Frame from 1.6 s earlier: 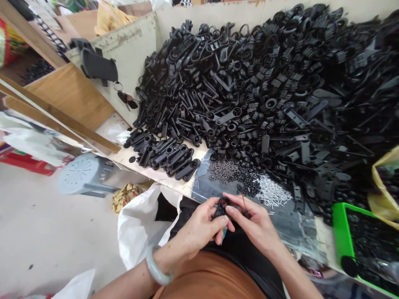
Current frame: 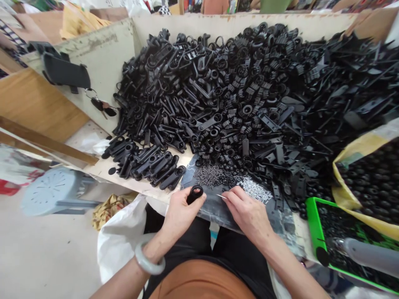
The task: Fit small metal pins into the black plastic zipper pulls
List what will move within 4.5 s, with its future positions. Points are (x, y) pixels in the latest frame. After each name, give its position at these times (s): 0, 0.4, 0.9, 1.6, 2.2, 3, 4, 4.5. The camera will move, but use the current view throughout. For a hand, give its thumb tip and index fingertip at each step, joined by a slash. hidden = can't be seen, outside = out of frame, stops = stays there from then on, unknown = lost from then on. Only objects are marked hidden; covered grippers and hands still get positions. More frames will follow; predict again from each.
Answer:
black plastic zipper pull: (194, 195) (191, 202) (188, 203) (198, 208) (205, 208) (216, 222) (214, 217) (210, 213)
thin metal pin tool: (222, 197) (218, 199) (215, 202) (235, 214) (242, 212) (251, 212) (232, 220) (217, 223)
left hand: (205, 194)/(202, 202) (208, 201)/(201, 207) (205, 201)/(199, 206) (216, 206)/(209, 211) (221, 208)/(215, 213) (227, 235)/(227, 218) (217, 234)/(221, 225) (218, 214)/(218, 219)
right hand: (227, 196)/(223, 198) (226, 197)/(221, 200) (220, 201)/(217, 204) (217, 210)/(215, 208) (223, 213)/(220, 210) (233, 214)/(232, 211) (222, 219)/(218, 219) (222, 223)/(211, 216)

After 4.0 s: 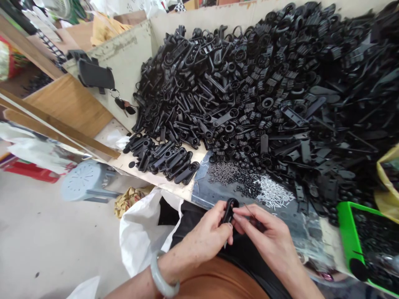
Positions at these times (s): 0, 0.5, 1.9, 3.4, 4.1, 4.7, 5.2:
black plastic zipper pull: (229, 213) (225, 209) (225, 207) stops
thin metal pin tool: (248, 218) (233, 219) (231, 213) (228, 211) stops
left hand: (232, 230)/(237, 221) (234, 210)/(233, 216) (227, 207)/(230, 214) (227, 204)/(227, 213) (225, 206)/(227, 214) stops
right hand: (238, 216)/(233, 215) (238, 219)/(225, 211) (249, 225)/(232, 211) (243, 220)/(226, 209) (246, 222)/(229, 209) (245, 222)/(230, 210) (248, 220)/(232, 209)

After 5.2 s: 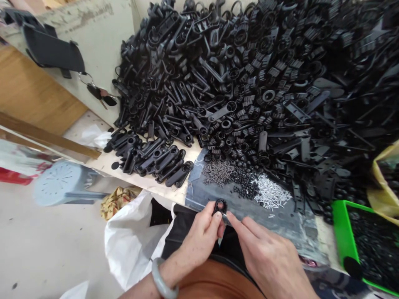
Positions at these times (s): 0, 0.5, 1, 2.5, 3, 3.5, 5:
black plastic zipper pull: (220, 209) (218, 208) (221, 209) (219, 231) hidden hidden (229, 214)
thin metal pin tool: (224, 214) (223, 214) (224, 215) (309, 228) (310, 166) (316, 164) (257, 231)
left hand: (223, 212)/(226, 217) (225, 208)/(224, 213) (221, 211)/(226, 206) (226, 232)/(224, 213) unknown
right hand: (249, 228)/(230, 214) (244, 236)/(225, 215) (247, 238)/(228, 214) (287, 220)/(276, 220) (306, 166)/(301, 159) (315, 165)/(306, 162) (233, 218)/(232, 212)

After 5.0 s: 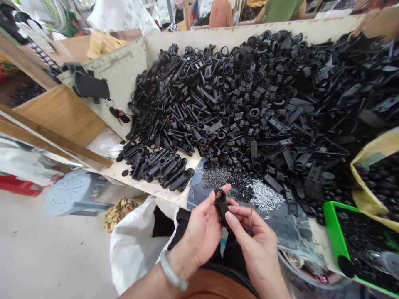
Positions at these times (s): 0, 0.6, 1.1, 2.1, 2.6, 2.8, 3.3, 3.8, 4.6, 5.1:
black plastic zipper pull: (223, 208) (220, 202) (228, 210) (186, 179) (185, 183) stops
black plastic zipper pull: hidden hidden hidden hidden hidden hidden hidden (217, 186) (225, 221) (228, 224)
thin metal pin tool: (248, 224) (243, 220) (249, 208) (244, 198) (219, 154) (227, 160) (250, 179) (286, 208) (256, 229) (258, 241)
ridged black plastic ring: hidden hidden hidden hidden hidden hidden (249, 219) (258, 210) (232, 218) (232, 220)
left hand: (214, 190)/(229, 186) (227, 203)/(223, 187) (228, 208)/(214, 181) (174, 177)/(184, 165) (179, 174)/(185, 162) (207, 164)/(214, 155) (220, 126)/(225, 116) (230, 179)/(230, 170) (235, 227)/(238, 218) (237, 227)/(240, 220)
right hand: (227, 213)/(228, 210) (229, 210)/(226, 208) (230, 209)/(227, 207) (231, 191)/(225, 191) (218, 157)/(215, 156) (249, 171)/(243, 166) (255, 222)/(246, 211) (263, 208)/(251, 204) (238, 216)/(234, 214) (241, 224)/(235, 218)

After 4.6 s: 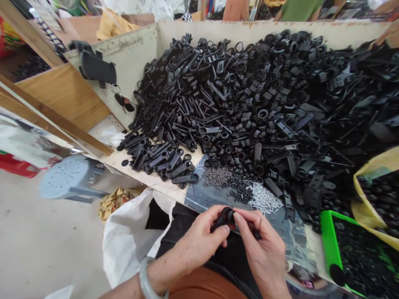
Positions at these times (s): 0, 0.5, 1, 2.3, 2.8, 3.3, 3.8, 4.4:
black plastic zipper pull: (223, 219) (227, 222) (230, 224) (223, 222) (219, 228) (202, 172) (205, 195) (215, 190)
thin metal pin tool: (254, 230) (255, 241) (257, 250) hidden (246, 216) (261, 204) (241, 199) (247, 202)
ridged black plastic ring: (230, 217) (231, 218) (232, 222) (225, 217) (223, 217) (205, 169) (208, 192) (216, 190)
left hand: (233, 226)/(236, 217) (235, 226)/(238, 220) (234, 230)/(239, 224) (226, 234)/(228, 219) (236, 233)/(233, 226) (206, 179)/(202, 185) (206, 196)/(205, 204) (211, 191)/(217, 189)
right hand: (237, 215)/(233, 213) (239, 224)/(234, 217) (241, 231)/(235, 224) (230, 213)/(225, 209) (230, 213)/(222, 211) (243, 200)/(237, 197) (236, 195)/(230, 197) (240, 198)/(234, 200)

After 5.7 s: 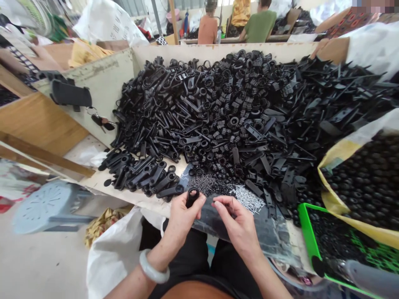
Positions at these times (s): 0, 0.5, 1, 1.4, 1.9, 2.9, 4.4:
black plastic zipper pull: (192, 198) (192, 207) (196, 215) (197, 218) (200, 227) (207, 228) (205, 221)
thin metal pin tool: (231, 212) (230, 216) (230, 220) (236, 230) (234, 239) hidden (211, 226)
ridged black plastic ring: (193, 194) (194, 203) (197, 209) (198, 213) (200, 216) (209, 219) (206, 216)
left hand: (206, 195)/(204, 203) (206, 203)/(205, 212) (211, 214)/(209, 219) (213, 218)/(211, 223) (216, 222)/(208, 228) (213, 253)/(214, 238) (210, 221)/(212, 224)
right hand: (217, 203)/(214, 203) (212, 209)/(209, 209) (211, 216)/(209, 217) (217, 223)/(211, 220) (219, 229)/(214, 224) (219, 231)/(212, 230) (230, 238)/(213, 224)

